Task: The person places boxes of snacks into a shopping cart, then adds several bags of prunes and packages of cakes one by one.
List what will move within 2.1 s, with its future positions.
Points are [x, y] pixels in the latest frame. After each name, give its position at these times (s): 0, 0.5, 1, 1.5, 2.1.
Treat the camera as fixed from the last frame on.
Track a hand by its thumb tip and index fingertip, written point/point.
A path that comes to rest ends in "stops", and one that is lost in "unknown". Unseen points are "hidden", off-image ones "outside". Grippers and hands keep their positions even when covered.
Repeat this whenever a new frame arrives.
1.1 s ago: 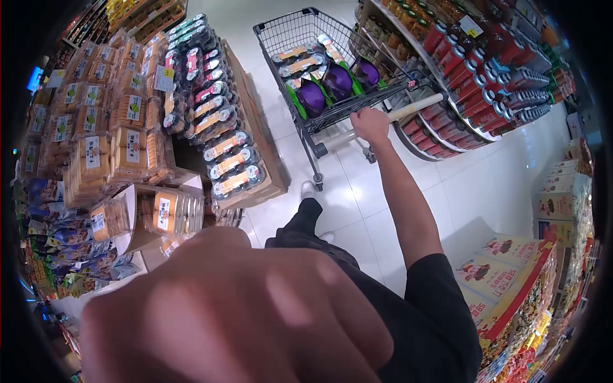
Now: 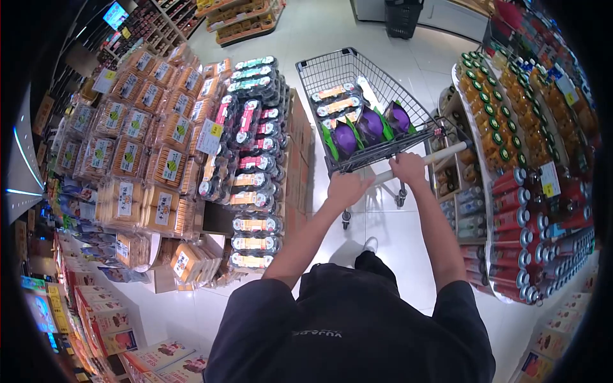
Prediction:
black wire shopping cart: [362, 113] [358, 70] [334, 38] [327, 21] [312, 7]
left hand: [371, 176]/[359, 180] [350, 113]/[341, 126] [327, 68]/[323, 72] [339, 42]/[332, 47] [355, 18]/[352, 16]
right hand: [389, 161]/[398, 166] [373, 107]/[379, 113] [353, 62]/[357, 68] [351, 36]/[354, 40] [362, 13]/[358, 9]

